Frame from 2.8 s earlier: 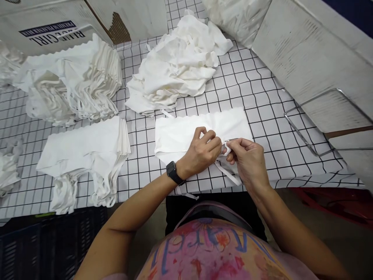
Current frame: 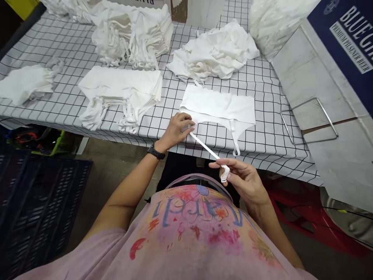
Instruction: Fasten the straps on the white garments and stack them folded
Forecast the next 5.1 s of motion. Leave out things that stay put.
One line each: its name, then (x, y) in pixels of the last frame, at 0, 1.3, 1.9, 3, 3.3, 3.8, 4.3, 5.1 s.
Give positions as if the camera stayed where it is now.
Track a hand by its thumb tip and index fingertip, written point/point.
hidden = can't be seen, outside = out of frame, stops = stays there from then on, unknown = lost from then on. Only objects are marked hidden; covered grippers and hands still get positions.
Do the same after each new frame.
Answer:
left hand: (194, 128)/(195, 125) (200, 112)/(201, 111) (202, 114)/(201, 112) (200, 113)/(203, 112) (200, 110)/(202, 102) (200, 111)/(202, 107) (198, 108)/(201, 110) (205, 107)/(202, 110)
right hand: (221, 172)/(214, 163) (210, 121)/(210, 124) (208, 116)/(209, 121) (209, 127)/(206, 125) (217, 129)/(216, 125) (213, 123)/(214, 124) (207, 118)/(208, 122) (202, 107)/(204, 114)

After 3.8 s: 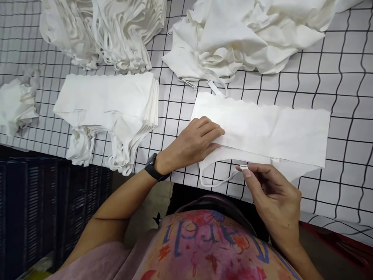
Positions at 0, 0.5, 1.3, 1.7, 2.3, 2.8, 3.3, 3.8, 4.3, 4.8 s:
white camisole bra with straps: (259, 136) (259, 135) (258, 137) (258, 139) (256, 140) (258, 140) (258, 143) (257, 141) (260, 145) (256, 143)
left hand: (221, 144)/(224, 136) (219, 140)/(223, 140) (230, 138)/(224, 142) (228, 140)/(222, 149) (224, 141)/(220, 149) (196, 143)/(208, 138) (210, 199)/(203, 195) (199, 199)/(197, 197) (202, 201)/(200, 197) (208, 200)/(205, 199)
right hand: (245, 171)/(245, 170) (235, 165)/(234, 168) (226, 147)/(228, 153) (227, 147)/(227, 155) (229, 142)/(231, 150) (242, 191)/(236, 182) (297, 214)/(290, 210) (275, 217)/(272, 205) (274, 224)/(272, 217) (270, 217)/(272, 215)

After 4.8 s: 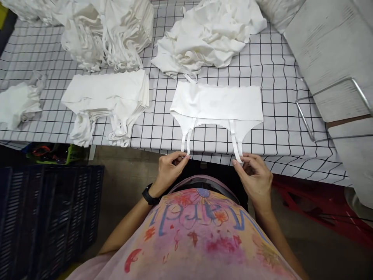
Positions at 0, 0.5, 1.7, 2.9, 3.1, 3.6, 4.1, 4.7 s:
right hand: (235, 161)/(238, 160) (242, 158)/(234, 156) (242, 158)/(247, 159) (248, 153)/(253, 147) (243, 149)/(247, 140) (238, 143)/(237, 136) (239, 131)/(239, 129) (235, 131)/(238, 128)

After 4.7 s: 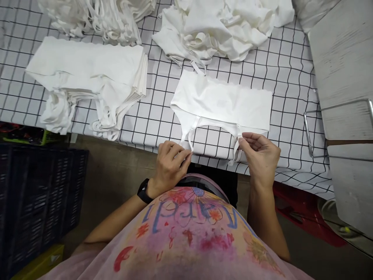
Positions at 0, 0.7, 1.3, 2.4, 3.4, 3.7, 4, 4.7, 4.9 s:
left hand: (190, 154)/(190, 156) (191, 148)/(194, 149) (196, 153)/(200, 154) (197, 156)/(204, 156) (183, 158)/(188, 157) (180, 156)/(182, 154) (177, 152)/(180, 151) (184, 79)/(186, 76) (183, 77)/(183, 74)
right hand: (239, 138)/(242, 134) (236, 138)/(240, 134) (195, 131)/(198, 132) (201, 128)/(201, 132) (196, 137)/(190, 129) (207, 142)/(200, 135) (245, 141)/(241, 137) (274, 96)/(275, 99) (275, 96)/(277, 97)

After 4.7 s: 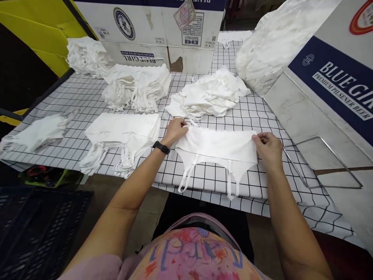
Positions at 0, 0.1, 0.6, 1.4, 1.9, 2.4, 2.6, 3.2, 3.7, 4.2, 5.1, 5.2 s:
white camisole bra with straps: (217, 149) (217, 149) (220, 145) (84, 187) (131, 137) (138, 130) (140, 129) (132, 131) (122, 130) stops
left hand: (185, 130)/(187, 128) (185, 128)/(184, 127) (175, 126)/(175, 120) outside (82, 118)/(85, 111) (98, 118)/(100, 112) (99, 118)/(101, 113) (79, 136)/(79, 137) (88, 165)/(84, 169) (84, 167)/(86, 167) (80, 167)/(77, 165) (79, 164)/(77, 163)
right hand: (253, 136)/(255, 138) (254, 136)/(257, 137) (265, 138)/(269, 135) (130, 166)/(137, 163) (144, 126)/(147, 125) (156, 119)/(156, 122) (156, 117)/(157, 121) (147, 126)/(147, 125) (139, 142)/(137, 141) (142, 143)/(140, 144) (153, 143)/(148, 143) (163, 136)/(158, 136)

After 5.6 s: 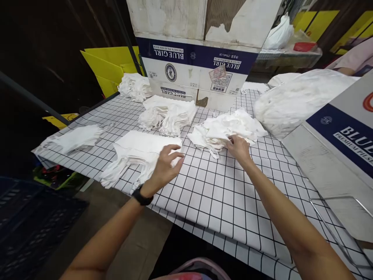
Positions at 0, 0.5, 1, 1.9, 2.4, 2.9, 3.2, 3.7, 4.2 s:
white camisole bra with straps: (226, 135) (233, 169) (235, 200) (249, 213) (286, 269) (287, 273) (280, 265) (272, 256) (265, 254)
left hand: (182, 159)/(184, 158) (222, 183)/(224, 178) (227, 196)/(226, 196) (244, 219)/(240, 212) (263, 241)/(275, 269) (274, 263)/(262, 238) (272, 261)/(247, 225) (256, 239)/(245, 223) (248, 229)/(241, 232)
right hand: (227, 141)/(226, 141) (242, 194)/(242, 198) (250, 249)/(246, 240) (267, 210)/(262, 209) (341, 278)/(327, 261) (334, 272)/(324, 266) (320, 264)/(312, 255) (303, 251)/(297, 247) (297, 241)/(290, 243)

